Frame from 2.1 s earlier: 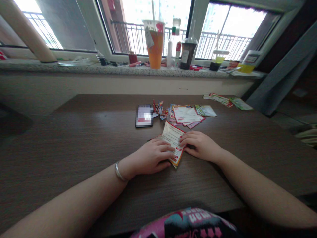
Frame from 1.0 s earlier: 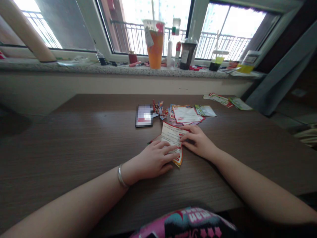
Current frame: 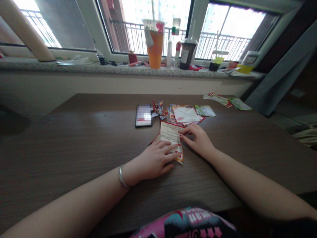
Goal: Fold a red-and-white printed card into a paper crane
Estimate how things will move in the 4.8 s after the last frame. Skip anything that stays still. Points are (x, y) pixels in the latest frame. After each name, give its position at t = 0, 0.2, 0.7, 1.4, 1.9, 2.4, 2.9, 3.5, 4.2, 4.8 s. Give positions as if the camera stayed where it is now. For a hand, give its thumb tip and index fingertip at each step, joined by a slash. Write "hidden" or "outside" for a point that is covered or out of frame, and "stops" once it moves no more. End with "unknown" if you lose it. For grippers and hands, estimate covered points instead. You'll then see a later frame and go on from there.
red-and-white printed card: (171, 140) (171, 140) (173, 140) (173, 140) (174, 140) (175, 139) stops

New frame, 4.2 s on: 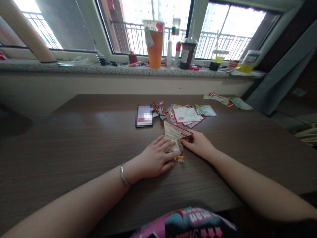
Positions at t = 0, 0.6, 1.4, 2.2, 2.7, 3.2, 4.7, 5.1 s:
left hand: (174, 164)/(182, 154) (173, 164)/(181, 151) (172, 159)/(179, 144) (175, 157)/(177, 133) (171, 152)/(176, 133) (172, 149)/(173, 139) (173, 146)/(174, 140) (170, 142)/(174, 135)
right hand: (182, 141)/(181, 138) (182, 139)/(180, 138) (181, 141)/(179, 140) (179, 144)/(181, 145) (183, 144)/(179, 143) (180, 146)/(177, 142) (182, 144)/(182, 144) (181, 142)/(180, 140)

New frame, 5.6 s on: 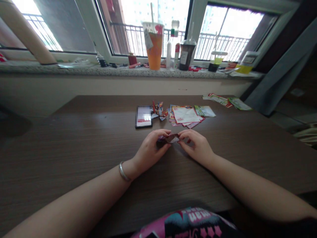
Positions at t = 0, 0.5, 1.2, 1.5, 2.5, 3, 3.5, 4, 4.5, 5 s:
red-and-white printed card: (172, 138) (174, 137) (171, 136) (170, 137) (169, 138) (168, 138) (168, 139) stops
left hand: (168, 144)/(168, 136) (169, 148)/(175, 133) (172, 156)/(174, 157) (172, 157)/(177, 152) (174, 163)/(181, 154) (173, 160)/(177, 151) (169, 151)/(171, 144) (165, 153)/(164, 138) (165, 153)/(161, 138) (168, 158)/(164, 147)
right hand: (181, 142)/(180, 141) (182, 140)/(177, 137) (180, 141)/(179, 135) (181, 138)/(179, 134) (180, 138)/(181, 134) (183, 141)/(180, 135) (182, 150)/(176, 136) (182, 154)/(176, 134) (182, 154)/(175, 134) (183, 152)/(175, 138)

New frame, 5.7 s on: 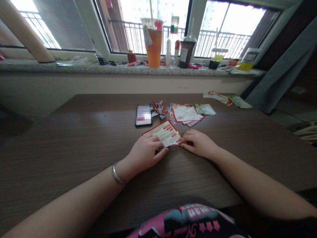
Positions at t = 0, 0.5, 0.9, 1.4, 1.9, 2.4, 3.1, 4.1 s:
red-and-white printed card: (163, 136) (164, 137) (164, 136) (164, 136) (168, 140) (170, 140) (177, 139) (181, 138)
left hand: (167, 150)/(163, 151) (163, 142)/(162, 139) (160, 143)/(162, 132) (162, 149)/(172, 148) (165, 153)/(166, 153) (164, 148)/(167, 149) (165, 149)/(171, 142) (165, 159)/(173, 143)
right hand: (181, 145)/(180, 145) (180, 143)/(179, 144) (179, 145)/(175, 146) (187, 142)/(182, 141) (186, 141)/(176, 137) (182, 149)/(179, 152) (191, 153)/(181, 152) (184, 140)/(183, 142)

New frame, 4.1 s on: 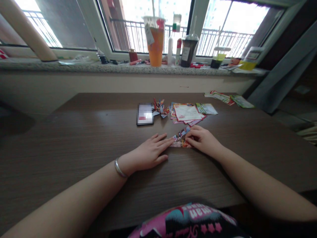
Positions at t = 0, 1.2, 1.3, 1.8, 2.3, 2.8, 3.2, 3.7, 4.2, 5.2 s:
red-and-white printed card: (183, 137) (187, 137) (188, 137) (189, 133) (188, 134) (188, 134) (188, 134) (187, 134) (188, 134) (177, 136)
left hand: (167, 157)/(175, 142) (171, 165)/(179, 146) (171, 165)/(180, 147) (171, 165)/(180, 147) (172, 163)/(179, 148) (173, 163)/(179, 149) (173, 162)/(179, 148) (173, 160)/(177, 150) (169, 157)/(173, 152) (172, 158)/(172, 156)
right hand: (187, 139)/(185, 141) (191, 137)/(192, 139) (192, 136)/(193, 138) (180, 143)/(180, 143) (182, 143)/(183, 143) (181, 143)/(183, 142) (180, 141)/(182, 142) (180, 142)/(182, 142) (181, 142)/(183, 143) (178, 141)/(178, 132)

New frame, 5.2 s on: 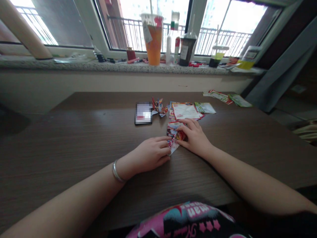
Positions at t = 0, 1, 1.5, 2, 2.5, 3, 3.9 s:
left hand: (170, 158)/(170, 155) (173, 155)/(174, 144) stops
right hand: (176, 141)/(176, 131) (175, 140)/(175, 136) (175, 148)/(173, 135) (175, 155)/(173, 135) (176, 149)/(175, 134) (178, 141)/(177, 131) (181, 133)/(180, 130)

